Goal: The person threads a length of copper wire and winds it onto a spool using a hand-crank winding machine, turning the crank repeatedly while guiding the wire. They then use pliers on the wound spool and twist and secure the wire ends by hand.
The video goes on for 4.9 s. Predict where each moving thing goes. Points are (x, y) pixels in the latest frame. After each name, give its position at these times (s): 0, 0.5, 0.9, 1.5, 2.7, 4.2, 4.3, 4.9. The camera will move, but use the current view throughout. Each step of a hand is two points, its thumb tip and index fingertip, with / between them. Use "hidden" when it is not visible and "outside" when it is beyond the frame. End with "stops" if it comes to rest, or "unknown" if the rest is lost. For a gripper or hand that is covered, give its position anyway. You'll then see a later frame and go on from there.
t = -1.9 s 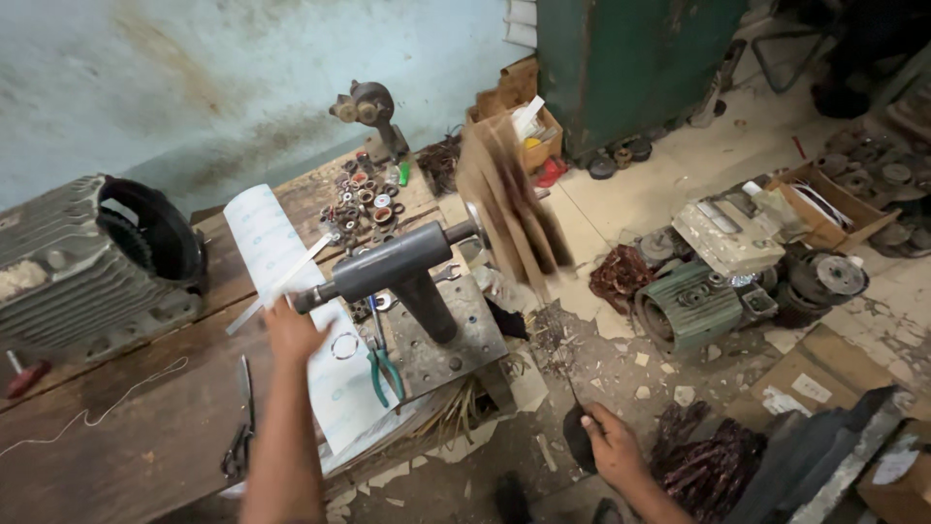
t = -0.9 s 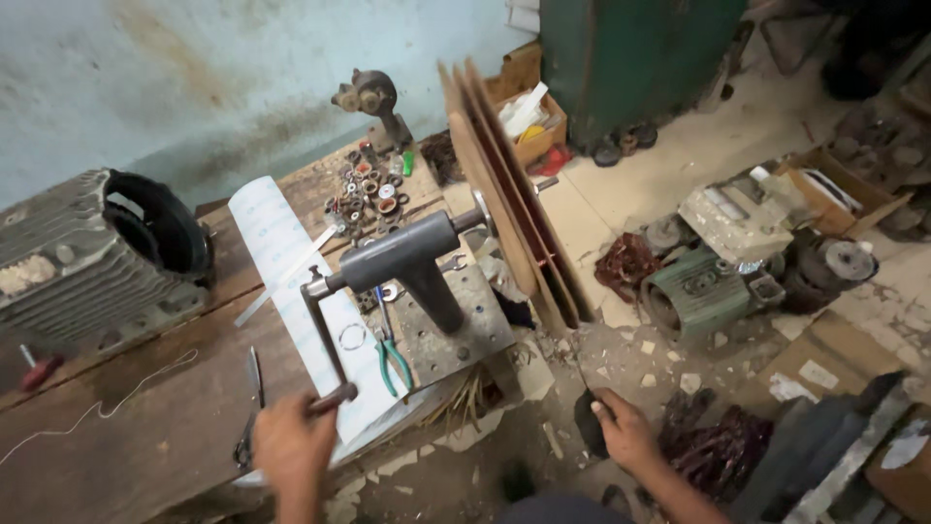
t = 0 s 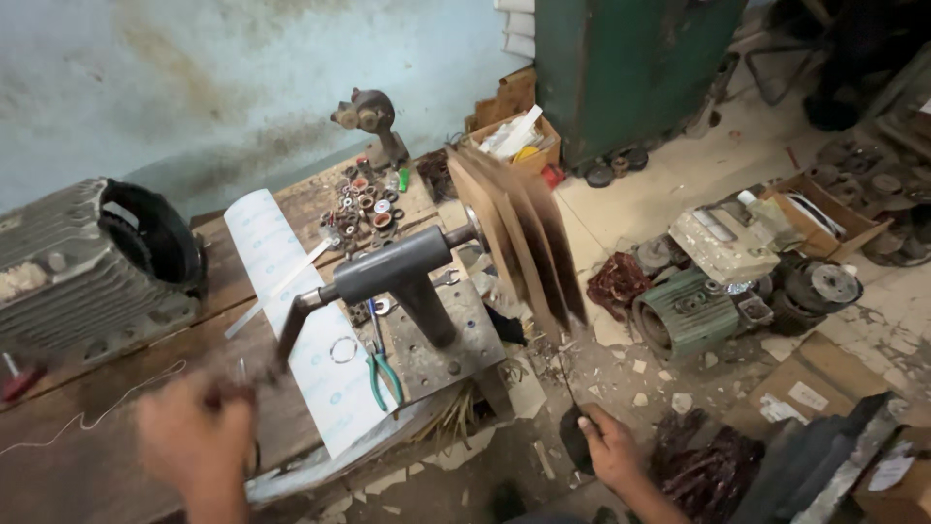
metal crank handle: (287, 342) (325, 324) (257, 284) (293, 356) (299, 306) (301, 306) (327, 325) (302, 300)
wooden winding spool: (515, 233) (492, 204) (494, 196) (512, 230) (510, 215) (508, 213) (497, 202) (512, 228)
copper wire: (566, 378) (559, 370) (553, 362) (564, 373) (558, 347) (563, 358) (564, 354) (562, 372)
left hand: (242, 394)/(231, 394) (341, 354)/(318, 347) (200, 281)/(182, 288) (269, 416)/(254, 411) (339, 317)/(305, 291) (341, 318)/(307, 300) (346, 354)/(317, 341) (322, 298)/(297, 277)

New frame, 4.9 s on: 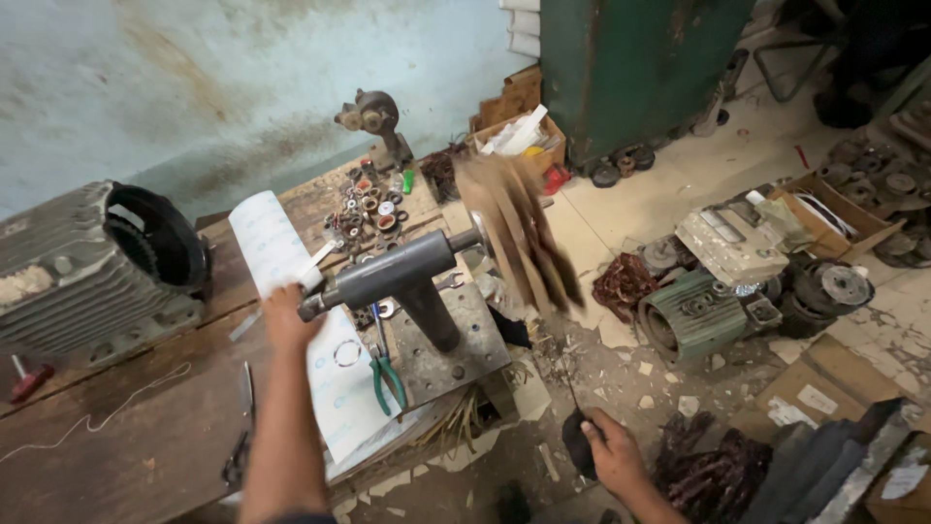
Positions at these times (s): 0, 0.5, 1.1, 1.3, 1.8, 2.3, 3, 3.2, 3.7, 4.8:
metal crank handle: (305, 303) (266, 284) (290, 343) (273, 267) (307, 361) (308, 309) (278, 261) (276, 258) (283, 341) (322, 317)
wooden winding spool: (516, 230) (502, 201) (527, 234) (505, 211) (520, 235) (515, 201) (506, 211) (506, 210) (523, 236) (503, 215)
copper wire: (567, 376) (568, 380) (574, 380) (572, 380) (577, 379) (564, 348) (566, 372) (569, 380) (569, 398) (562, 350)
black cloth pad: (577, 442) (579, 440) (581, 441) (581, 441) (581, 433) (580, 428) (576, 431) (579, 438) (590, 473) hidden
left hand: (326, 301)/(301, 280) (204, 283)/(185, 280) (244, 396)/(230, 408) (225, 252)/(191, 240) (285, 424)/(269, 426) (347, 321)/(310, 301) (228, 226)/(216, 229) (227, 231)/(214, 233) (242, 387)/(225, 385) (553, 351)/(553, 330)
right hand: (585, 422)/(584, 415) (584, 422)/(583, 411) (588, 421)/(590, 410) (587, 421)/(584, 412) (588, 412)/(587, 403) (586, 407)/(585, 399) (582, 412)/(581, 405) (585, 418)/(582, 409) (589, 451)/(583, 441) outside

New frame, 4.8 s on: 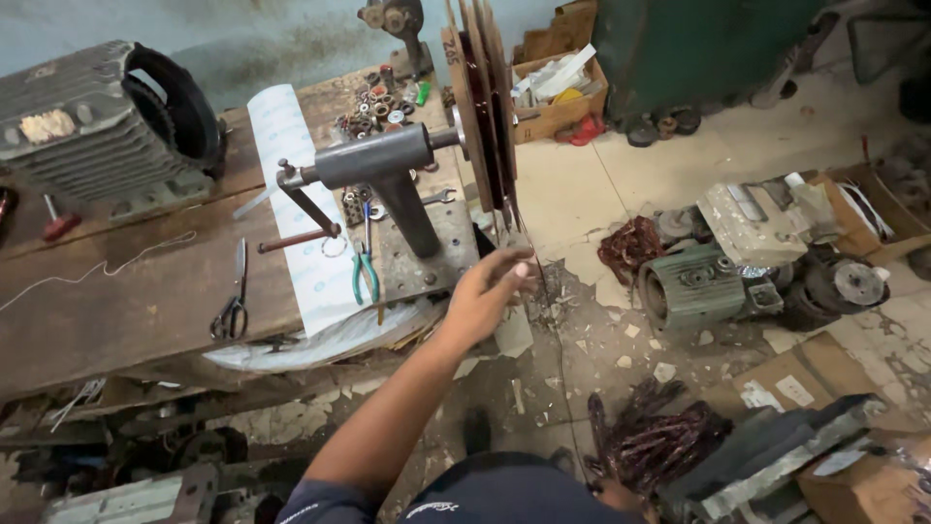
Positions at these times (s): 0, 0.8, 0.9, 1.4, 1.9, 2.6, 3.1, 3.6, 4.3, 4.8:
metal crank handle: (311, 210) (311, 210) (311, 210) (311, 210) (304, 152) (297, 236) (312, 211) stops
wooden winding spool: (484, 116) (484, 116) (484, 116) (484, 116) (509, 125) (475, 115) (486, 122) stops
copper wire: (541, 284) (506, 283) (510, 284) (527, 271) (560, 284) (551, 344) (516, 358) (521, 307) (534, 257) (547, 277)
black cloth pad: hidden (609, 408) (589, 345) (532, 237) (563, 325) (573, 409) hidden hidden hidden hidden
teal-handled pliers: (362, 272) (362, 272) (362, 272) (362, 272) (362, 272) (362, 272) (362, 272) (362, 272) (362, 272) (387, 263)
left hand: (522, 271)/(528, 255) (500, 264)/(499, 257) (504, 269)/(504, 262) (531, 307)/(526, 295) (304, 183)/(275, 130) (296, 290)/(289, 286) (403, 310)/(391, 281) (507, 273)/(515, 258) (534, 267)/(538, 261) (556, 289)/(556, 278)
right hand: (568, 497)/(567, 486) (612, 380)/(625, 368) (603, 317)/(610, 291) (528, 212)/(528, 214) (563, 305)/(564, 300) (556, 408)/(558, 402) (539, 431)/(536, 423) (553, 446)/(553, 442) (426, 313)/(395, 300) (367, 294)/(378, 268)

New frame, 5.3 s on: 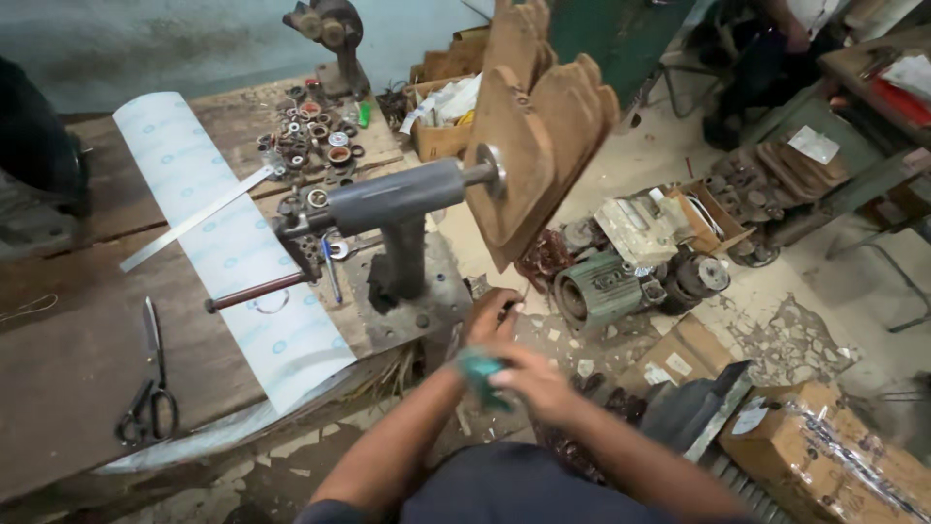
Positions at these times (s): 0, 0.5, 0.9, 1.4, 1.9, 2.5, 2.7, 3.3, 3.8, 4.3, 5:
copper wire: (524, 295) (510, 308) (499, 301) (499, 290) (507, 284) (511, 280) (509, 278) (508, 277) (506, 283) (518, 276) (504, 332)
teal-handled pliers: (482, 376) (530, 284) (512, 293) (509, 292) (558, 327) (548, 299) (539, 291) (534, 287) (534, 292) (415, 369) (320, 309)
left hand: (519, 307)/(518, 299) (517, 336)/(510, 331) (493, 309)/(484, 293) (505, 289)/(500, 278) (507, 300)/(503, 289) (506, 302)/(513, 281) (507, 301)/(513, 280) (506, 300)/(512, 278) (506, 308)/(511, 282) (511, 309)/(521, 282) (503, 323)/(510, 295)
right hand: (500, 378)/(479, 356) (518, 309)/(516, 300) (502, 316)/(503, 311) (504, 308)/(504, 295) (560, 345)/(566, 344) (566, 318)/(564, 301) (556, 307)/(558, 291) (544, 302)/(548, 285) (542, 312)/(554, 295) (438, 391)/(435, 375) (494, 376)/(486, 365)

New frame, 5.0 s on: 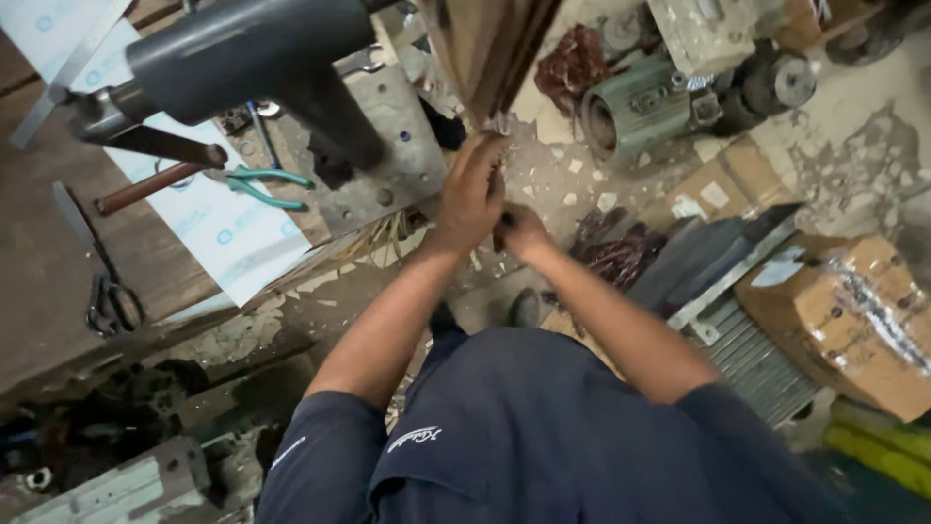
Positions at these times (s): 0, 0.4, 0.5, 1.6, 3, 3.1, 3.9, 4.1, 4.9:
copper wire: (502, 182) (537, 126) (537, 131) (545, 198) hidden hidden hidden hidden hidden
left hand: (495, 177)/(503, 141) (492, 190)/(494, 162) (486, 194)/(488, 171) (539, 298)/(538, 255) outside outside outside outside outside
right hand: (493, 228)/(486, 214) (591, 61)/(605, 35) (599, 83)/(621, 58) (581, 212)/(559, 213) unknown

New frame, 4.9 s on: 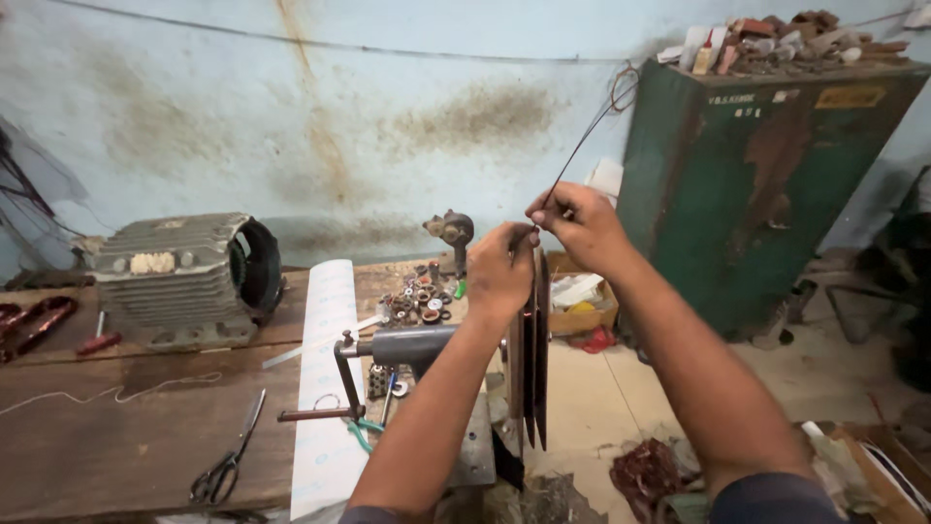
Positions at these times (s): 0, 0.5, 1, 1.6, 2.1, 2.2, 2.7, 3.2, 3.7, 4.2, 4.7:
copper wire: (570, 157) (540, 167) (539, 161) (525, 197) (528, 191) (529, 191) (527, 193) (534, 196) (530, 190) (528, 199) (537, 191)
right hand: (540, 215)/(541, 214) (544, 156)/(546, 149) (768, 92)/(770, 86) (559, 341)/(562, 330) (545, 329)/(547, 320) (548, 328)/(553, 314) (620, 351)/(619, 334) (666, 321)/(678, 308) (578, 308)/(563, 298) (701, 408)/(702, 402) (553, 300)/(554, 281)

